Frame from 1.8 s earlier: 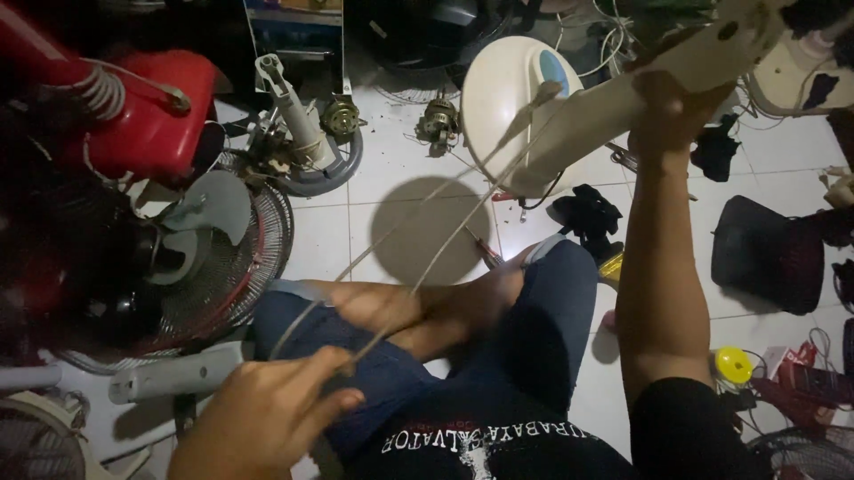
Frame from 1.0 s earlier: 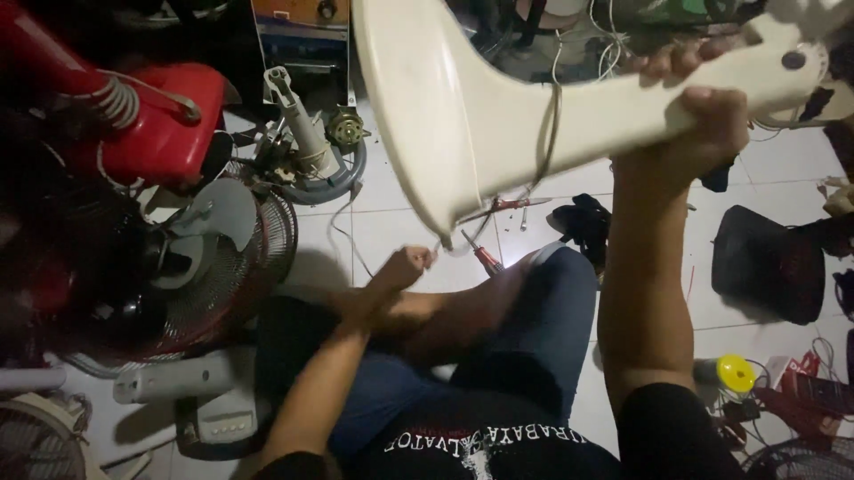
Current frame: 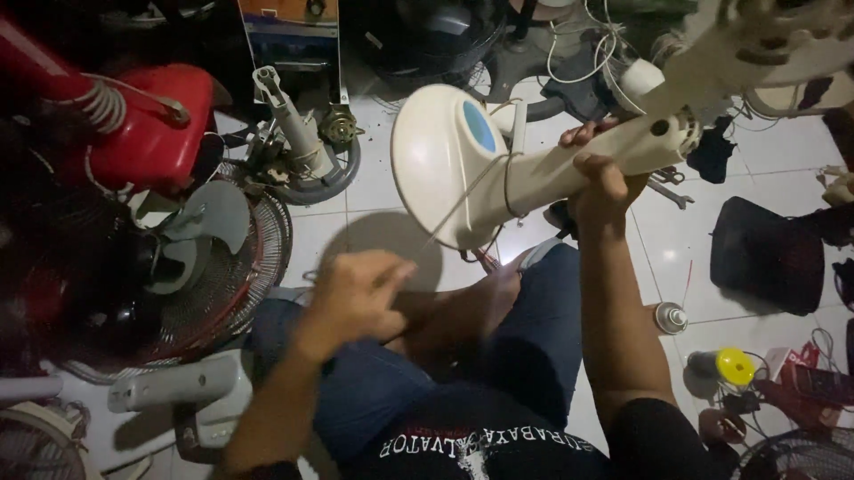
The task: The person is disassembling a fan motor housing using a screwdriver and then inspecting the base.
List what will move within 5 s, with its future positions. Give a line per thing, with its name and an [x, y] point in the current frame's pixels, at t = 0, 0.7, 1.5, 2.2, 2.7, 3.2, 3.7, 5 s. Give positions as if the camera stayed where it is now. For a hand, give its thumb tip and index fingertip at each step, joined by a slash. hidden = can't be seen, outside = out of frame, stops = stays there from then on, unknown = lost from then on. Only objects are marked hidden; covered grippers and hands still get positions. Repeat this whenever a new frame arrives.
cream fan stand with motor: [554, 173] [538, 223] [520, 236] [519, 223] [521, 187] [542, 232] [535, 237] [544, 261]
grey fan power cord: [487, 176] [505, 227] [481, 249] [473, 214] [484, 203] [514, 247] [492, 249] [528, 276]
left hand: [411, 278]/[406, 280] [361, 267]/[380, 250] [422, 154]/[371, 146] [344, 216]/[313, 229] [477, 320]/[470, 342] [454, 243]/[437, 252] [395, 179]/[359, 172] [444, 258]/[438, 256]
right hand: [581, 169]/[608, 124] [628, 194]/[637, 143] [536, 219]/[534, 182] [520, 209]/[538, 176] [553, 158]/[571, 132] [600, 209]/[601, 164] [553, 228]/[556, 186] [595, 221]/[582, 177]

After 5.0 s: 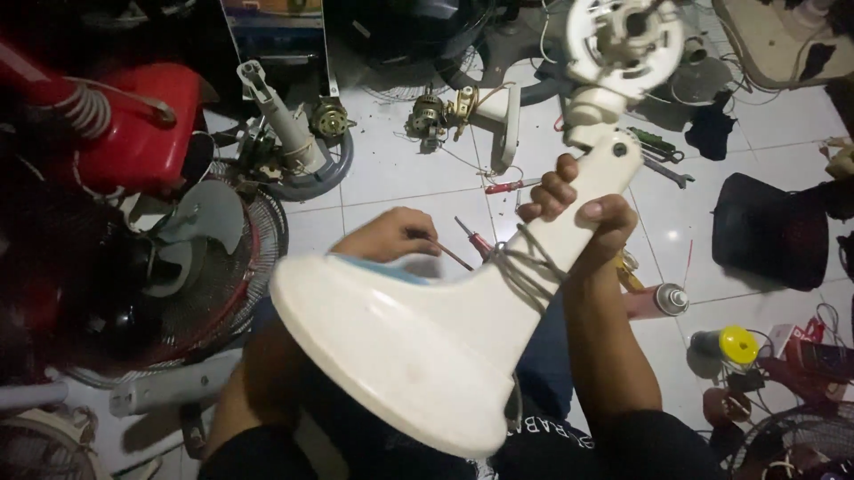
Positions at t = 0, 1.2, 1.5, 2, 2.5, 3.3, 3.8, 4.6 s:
cream fan stand with motor: [536, 256] [434, 208] [406, 206] [327, 199] [332, 209] [345, 213] [269, 232] outside
grey fan power cord: [523, 269] hidden hidden hidden hidden hidden [302, 252] outside
left hand: [437, 252]/[431, 251] [429, 228]/[402, 209] [380, 218]/[381, 215] [344, 217]/[310, 196] [331, 237]/[327, 245] [358, 240]/[344, 235] [305, 252]/[265, 242] outside
right hand: [589, 213]/[574, 166] [410, 204]/[433, 187] [362, 200]/[391, 185] [288, 226]/[323, 181] [318, 225]/[345, 187] [321, 241]/[335, 201] [377, 264]/[366, 195] [465, 242]/[449, 214]

